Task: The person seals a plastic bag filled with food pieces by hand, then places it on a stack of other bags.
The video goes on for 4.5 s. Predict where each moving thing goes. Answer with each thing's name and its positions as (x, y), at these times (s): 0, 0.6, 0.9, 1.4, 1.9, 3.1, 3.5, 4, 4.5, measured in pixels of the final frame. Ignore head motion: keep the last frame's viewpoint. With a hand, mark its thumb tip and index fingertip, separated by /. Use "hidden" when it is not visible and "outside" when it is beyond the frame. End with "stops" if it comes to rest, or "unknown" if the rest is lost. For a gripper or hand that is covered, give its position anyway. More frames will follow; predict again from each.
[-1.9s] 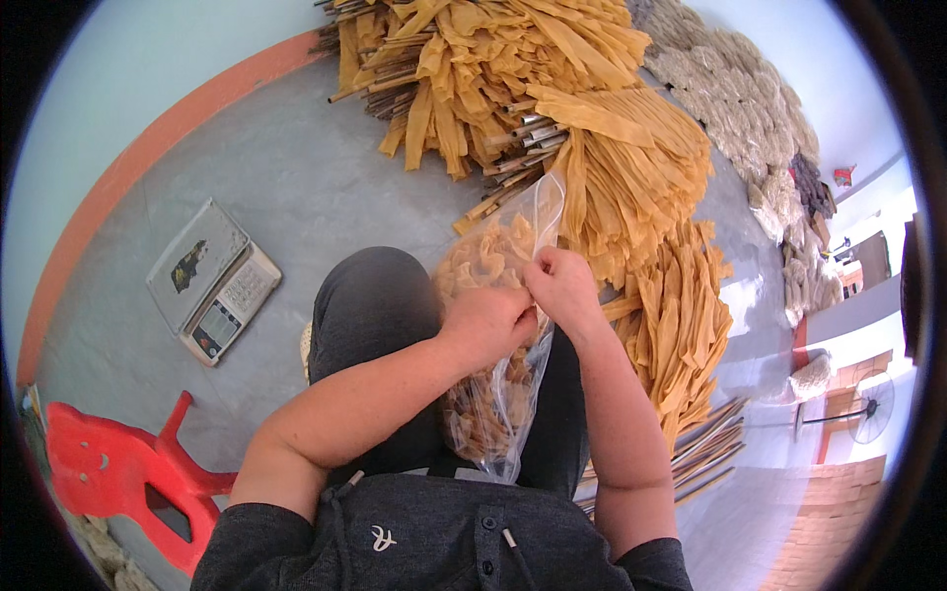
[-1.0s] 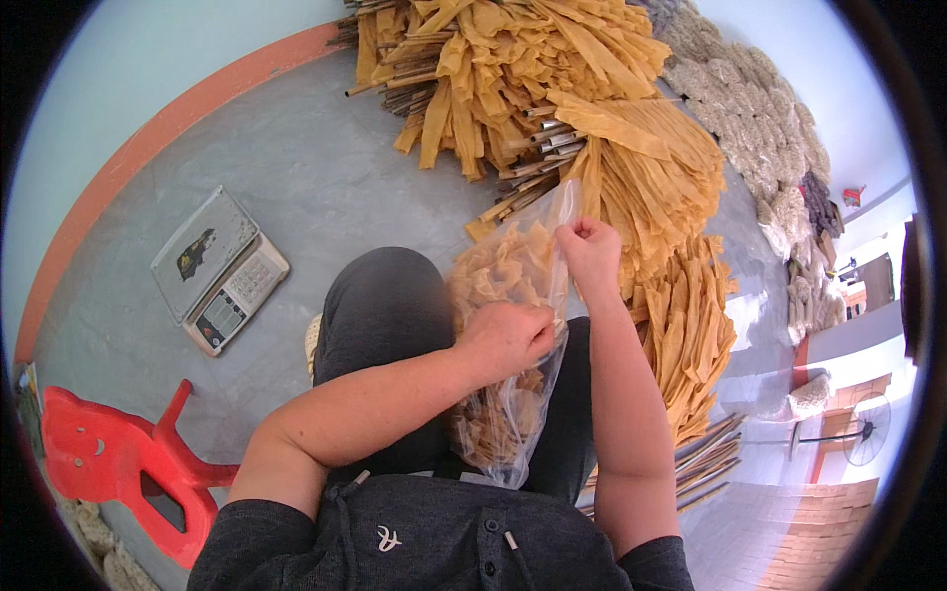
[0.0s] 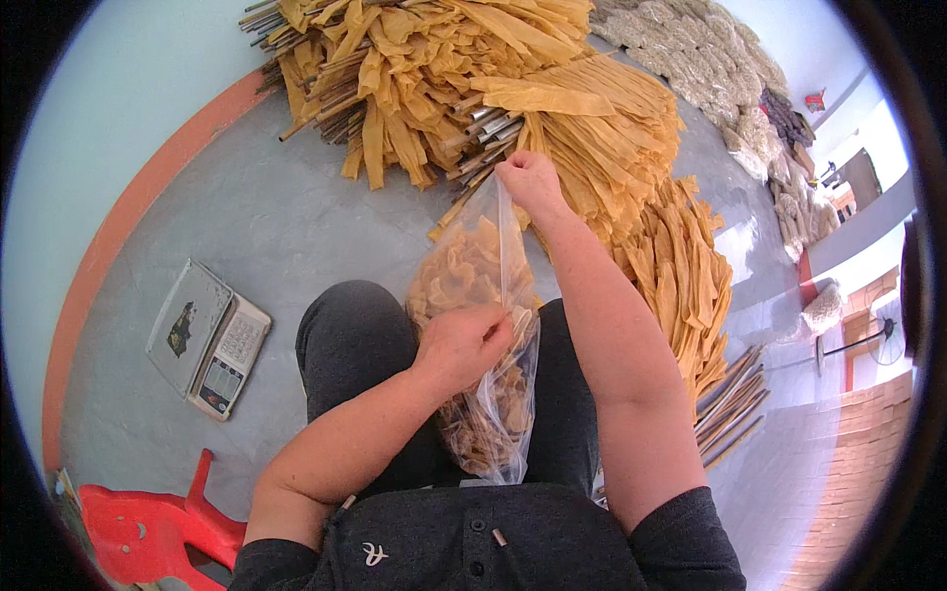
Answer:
clear zip bag of curled tofu skin pieces: (476, 325) (466, 335) (439, 302) (457, 310) (468, 310) (453, 317) (439, 306) (432, 306) (435, 298)
left hand: (507, 327)/(496, 329) (482, 287)/(465, 288) (425, 250)/(410, 248) (448, 293)/(433, 287) (466, 280)/(457, 274) (456, 291)/(456, 280) (382, 310)/(383, 301) (301, 346)/(300, 337) (325, 337)/(316, 328)
right hand: (496, 167)/(502, 180) (520, 167)/(520, 182) (558, 183)/(553, 196) (517, 268)/(516, 257) (527, 270)/(518, 257) (504, 273)/(500, 267) (498, 253)/(495, 249) (493, 239)/(492, 234) (494, 231)/(493, 229)

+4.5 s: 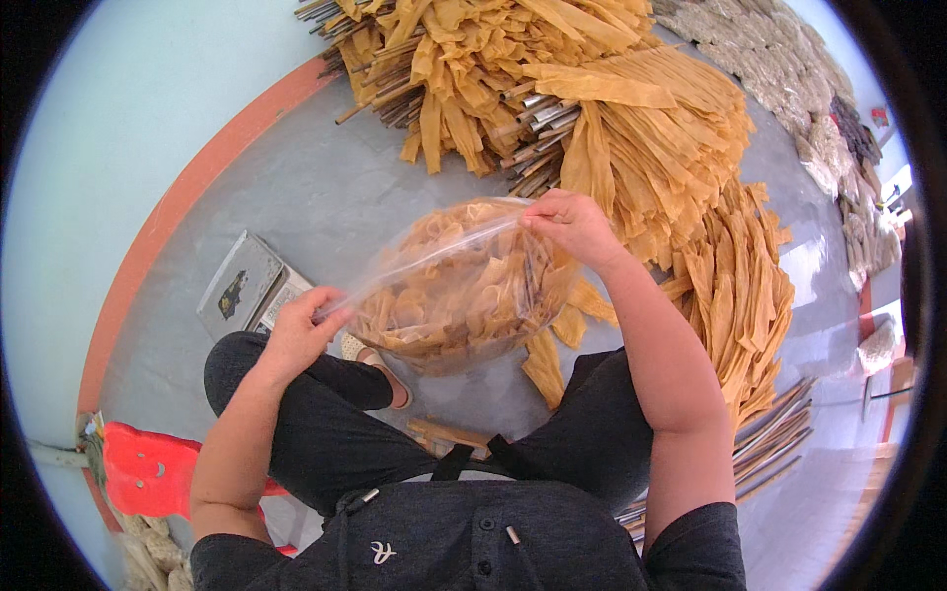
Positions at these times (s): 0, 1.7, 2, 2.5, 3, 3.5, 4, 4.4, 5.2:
clear zip bag of curled tofu skin pieces: (460, 287) (458, 277) (458, 275) (464, 270) (464, 269) (457, 276) (445, 269) stops
left hand: (347, 315)/(343, 305) (485, 254)/(482, 240) (488, 243)/(485, 234) (478, 227)/(471, 224) (477, 230)/(471, 225) (486, 246)/(490, 237) (370, 234)/(374, 227) (291, 227)/(290, 228) (436, 238)/(433, 230)
right hand: (529, 222)/(529, 221) (532, 274)/(525, 251) (515, 258)/(515, 244) (587, 253)/(587, 246) (574, 241)/(577, 230) (523, 250)/(524, 243) (529, 238)/(533, 234) (536, 235)/(538, 233) (465, 241)/(464, 231)

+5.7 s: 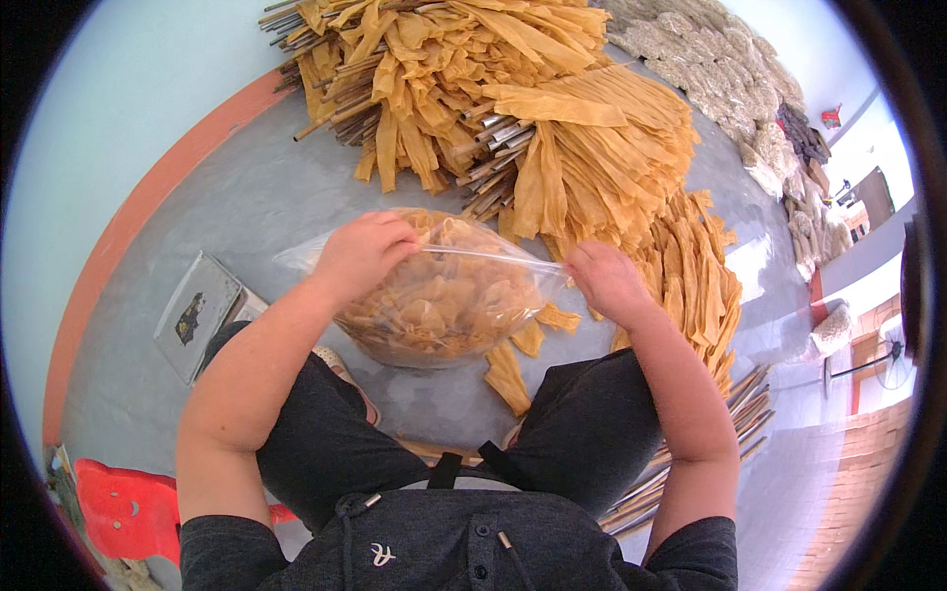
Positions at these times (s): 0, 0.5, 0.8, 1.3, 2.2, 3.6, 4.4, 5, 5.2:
clear zip bag of curled tofu skin pieces: (431, 290) (434, 288) (432, 288) (436, 290) (410, 287) (442, 209) (443, 255) (642, 327) (734, 403)
left hand: (415, 248)/(411, 242) (411, 249)/(408, 243) (413, 248)/(410, 241) (431, 264)/(434, 247) (310, 257)/(312, 255) (331, 203)/(324, 215) (365, 174)/(350, 194) (487, 78)/(473, 106) (674, 155)/(657, 178)
right hand: (579, 272)/(580, 268) (484, 263)/(487, 252) (538, 266)/(541, 262) (520, 265)/(526, 253) (494, 257)/(497, 253) (563, 250)/(564, 271) (551, 285)/(550, 317) (763, 309)/(733, 322) (821, 436)/(799, 442)

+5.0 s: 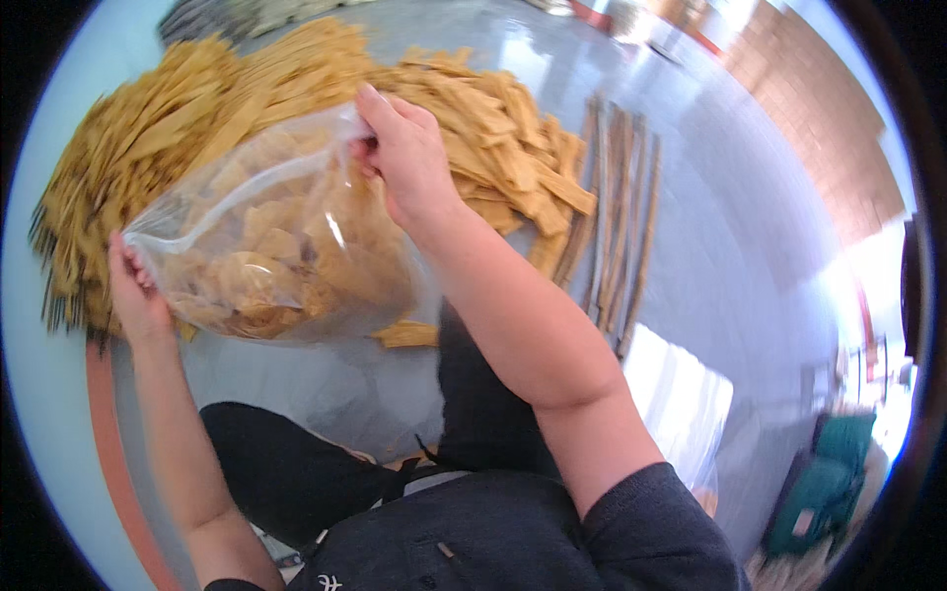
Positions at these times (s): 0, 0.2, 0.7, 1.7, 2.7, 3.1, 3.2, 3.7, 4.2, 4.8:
clear zip bag of curled tofu skin pieces: (278, 236) (423, 167) (780, 312) (733, 474) stops
stack of empty plastic bags: (673, 402) (673, 402) (673, 402) (673, 402) (681, 409) (675, 391) (657, 380) (623, 372) (617, 386) (614, 393)
left hand: (114, 235)/(124, 257) (194, 129)/(204, 152) (322, 195)/(327, 206) (326, 237)/(331, 243) (292, 256)/(297, 259) (275, 271)/(281, 272) (264, 275)/(269, 276) (265, 283)/(270, 283) (293, 271)/(298, 274) (286, 278)/(291, 279)
right hand: (368, 87)/(359, 128) (593, 65)/(575, 98) (866, 320)/(856, 334) (696, 474)/(683, 478) (612, 445)/(610, 440) (583, 398)/(588, 392) (561, 403)/(563, 397) (551, 447)/(554, 441) (555, 470)/(557, 474) (677, 460)/(691, 456)

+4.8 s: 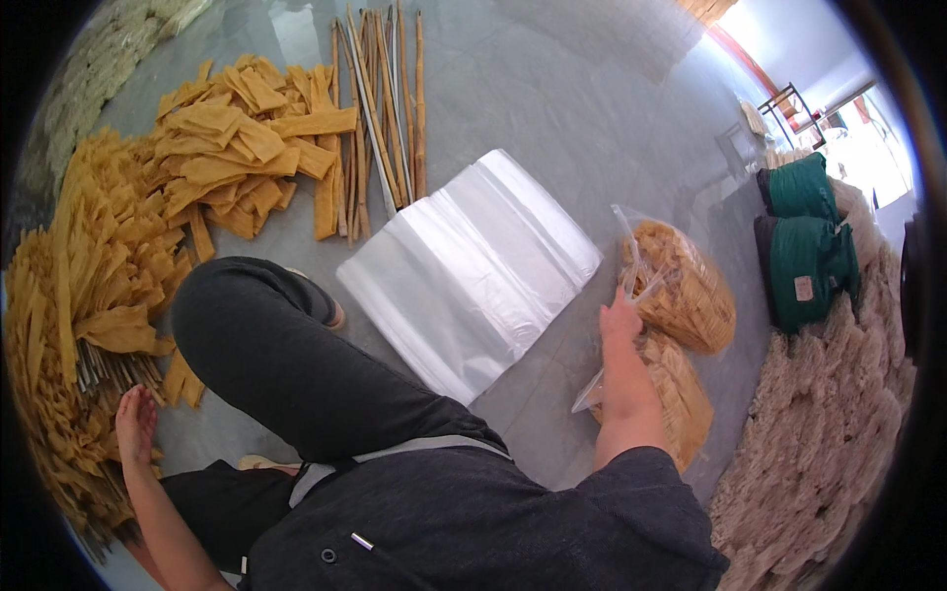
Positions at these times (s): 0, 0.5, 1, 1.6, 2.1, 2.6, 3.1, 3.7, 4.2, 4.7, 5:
clear zip bag of curled tofu skin pieces: (676, 282) (676, 282) (689, 234) (305, 227) (312, 245) (308, 248) (309, 251) (310, 253) (303, 245) (312, 247) (310, 246)
left hand: (135, 389)/(141, 386) (133, 379)/(139, 377) (119, 358)/(126, 354) (198, 264)/(198, 225) (305, 233)/(309, 220) (268, 218)/(271, 209) (257, 225)/(260, 215) (261, 229)/(259, 217) (436, 303)/(418, 271) (401, 252)/(390, 245) (402, 251)/(389, 242)
right hand: (604, 305)/(618, 293) (633, 295)/(631, 289) (773, 214)/(770, 206) (464, 192)/(461, 196) (483, 239)/(466, 240) (471, 266)/(473, 203) (487, 247)/(483, 238) (487, 262)/(494, 243) (484, 252)/(485, 246) (484, 245)/(482, 238) (479, 241)/(479, 233)

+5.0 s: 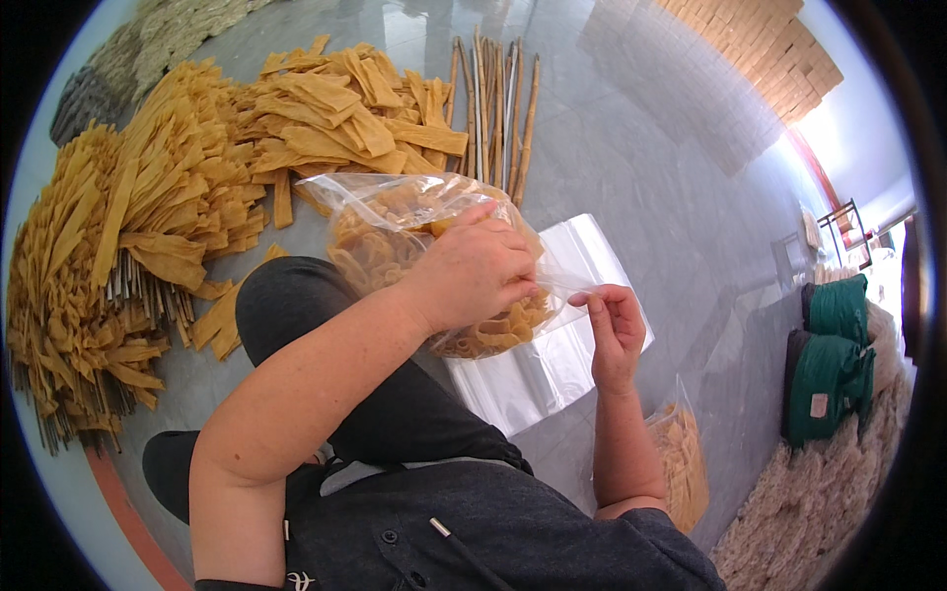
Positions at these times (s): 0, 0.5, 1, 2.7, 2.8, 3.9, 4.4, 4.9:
clear zip bag of curled tofu skin pieces: (442, 259) (443, 259) (444, 259) (445, 267) (445, 267) (377, 206) (236, 201) (139, 339)
left hand: (533, 292)/(522, 280) (536, 291)/(526, 280) (538, 293)/(530, 279) (486, 268)/(484, 259) (486, 268)/(486, 257) (279, 230)/(290, 229) (249, 243)/(281, 231) (138, 357)/(153, 324)
right hand: (591, 301)/(592, 295) (579, 297)/(580, 290) (573, 296)/(575, 288) (595, 310)/(597, 304) (596, 310)/(598, 302) (444, 115)/(464, 127) (193, 149)/(207, 140) (106, 338)/(120, 341)

